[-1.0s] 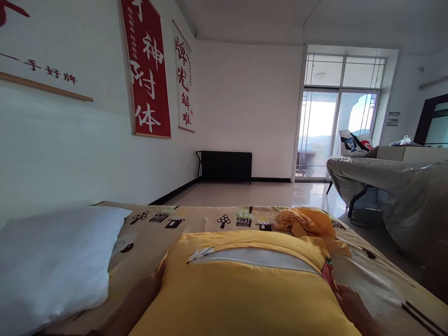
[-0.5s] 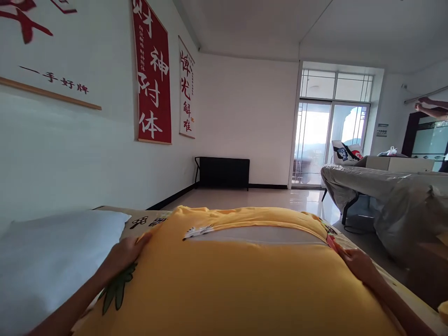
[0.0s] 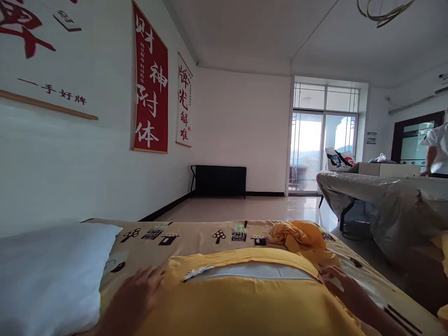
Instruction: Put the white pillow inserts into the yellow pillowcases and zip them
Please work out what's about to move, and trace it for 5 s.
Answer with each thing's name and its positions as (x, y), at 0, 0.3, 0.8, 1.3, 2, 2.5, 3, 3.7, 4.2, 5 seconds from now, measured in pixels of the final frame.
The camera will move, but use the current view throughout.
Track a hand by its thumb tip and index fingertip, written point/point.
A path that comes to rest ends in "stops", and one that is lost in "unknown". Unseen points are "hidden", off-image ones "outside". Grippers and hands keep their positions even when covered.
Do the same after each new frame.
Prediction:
yellow pillowcase: (242, 303) (246, 306) (253, 287) (248, 254) (247, 259) (243, 263) (236, 257) (227, 278) (225, 276) (227, 280)
white pillow insert: (252, 272) (254, 272) (267, 230) (254, 271) (253, 283) (257, 278) (246, 271) (219, 301) (241, 311) hidden
left hand: (178, 273)/(179, 279) (226, 277)/(226, 282) (200, 220)/(191, 242) (202, 273)/(205, 268) (193, 275)/(202, 272) (210, 262)/(205, 277) (190, 259)/(179, 274) (210, 307)/(202, 301) (220, 313)/(197, 323) (228, 313)/(237, 312)
right hand: (324, 280)/(319, 279) (295, 285)/(298, 290) (334, 239)/(339, 256) (300, 277)/(302, 251) (313, 264)/(307, 261) (312, 267)/(317, 285) (327, 255)/(326, 265) (301, 274)/(311, 284) (267, 305)/(254, 288) (259, 303)/(256, 317)

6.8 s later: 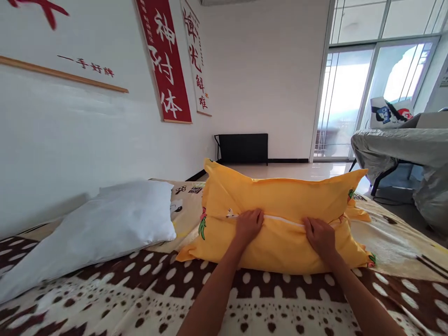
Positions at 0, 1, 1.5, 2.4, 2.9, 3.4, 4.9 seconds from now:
yellow pillowcase: (277, 226) (256, 296) (255, 257) (258, 294) (258, 268) (261, 255) (269, 262)
white pillow insert: (280, 220) (266, 218) (257, 217) (264, 244) (232, 230) (266, 240) (271, 237)
left hand: (259, 214)/(258, 217) (207, 212)/(206, 229) (227, 206)/(223, 218) (218, 227)/(214, 239) (309, 261)/(301, 259) (348, 275)/(340, 269) (340, 254)/(335, 252)
right hand: (303, 221)/(304, 227) (341, 235)/(354, 261) (297, 214)/(306, 225) (323, 234)/(331, 248) (313, 242)/(317, 244) (338, 223)/(329, 219) (342, 226)/(331, 219)

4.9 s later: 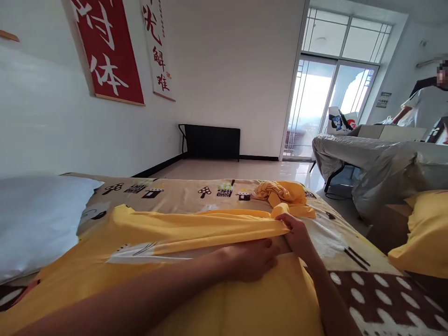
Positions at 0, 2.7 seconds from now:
white pillow insert: (203, 252) (241, 258)
left hand: (278, 263)/(276, 259) (279, 237)/(285, 225)
right hand: (286, 230)/(276, 223) (297, 224)/(285, 212)

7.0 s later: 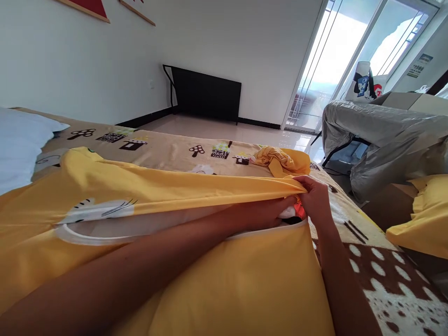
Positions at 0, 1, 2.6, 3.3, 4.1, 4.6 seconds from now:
yellow pillowcase: (182, 261) (180, 257) (178, 253) (178, 249) (178, 247) (183, 245)
white pillow insert: (165, 222) (162, 226) (154, 230) (164, 227) (165, 225) (155, 221)
left hand: (286, 218)/(298, 207) (285, 217)/(287, 211) (291, 220)/(299, 207) (285, 212)/(291, 201) (283, 218)/(293, 196) (272, 224)/(278, 225)
right hand: (295, 191)/(290, 182) (297, 195)/(287, 182) (291, 203)/(279, 193) (292, 197)/(282, 188) (291, 196)/(284, 184) (295, 194)/(288, 185)

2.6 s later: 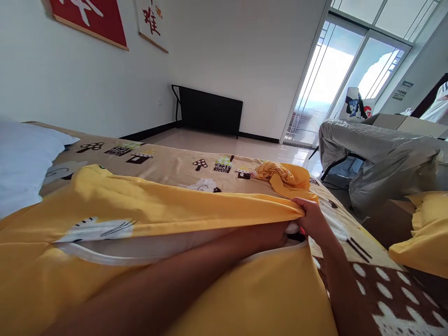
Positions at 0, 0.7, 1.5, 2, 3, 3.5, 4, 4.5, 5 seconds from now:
yellow pillowcase: (186, 271) (185, 266) (185, 264) (189, 262) (180, 274) (176, 273) (177, 264) (175, 268) (178, 276)
white pillow insert: (168, 245) (176, 243) (176, 241) (168, 237) hidden hidden (172, 243) (167, 246) (173, 243)
left hand: (296, 236)/(303, 223) (290, 228)/(296, 217) (288, 234)/(297, 212) (279, 240)/(284, 241) unknown
right hand: (296, 219)/(283, 209) (296, 213)/(286, 203) (296, 212)/(287, 199) (299, 210)/(292, 200) (293, 210)/(283, 203) (295, 216)/(282, 208) (295, 214)/(283, 206) (293, 215)/(282, 209) (288, 215)/(285, 214)

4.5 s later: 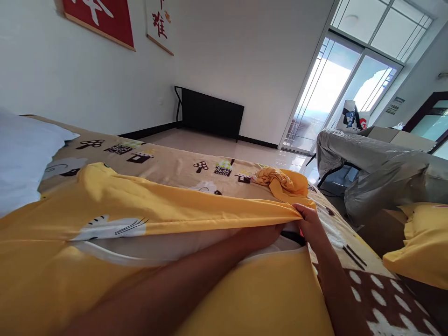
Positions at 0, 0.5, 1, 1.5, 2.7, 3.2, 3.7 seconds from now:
left hand: (287, 220)/(294, 211) (288, 228)/(294, 205) (286, 218)/(284, 219) (288, 219)/(279, 224) (283, 223)/(279, 223) (284, 229)/(284, 218) (286, 235)/(285, 236)
right hand: (294, 221)/(284, 215) (289, 221)/(287, 220) (284, 228)/(281, 225) (289, 236)/(278, 239) (283, 225)/(288, 226) (294, 211)/(294, 211) (290, 213)/(288, 216)

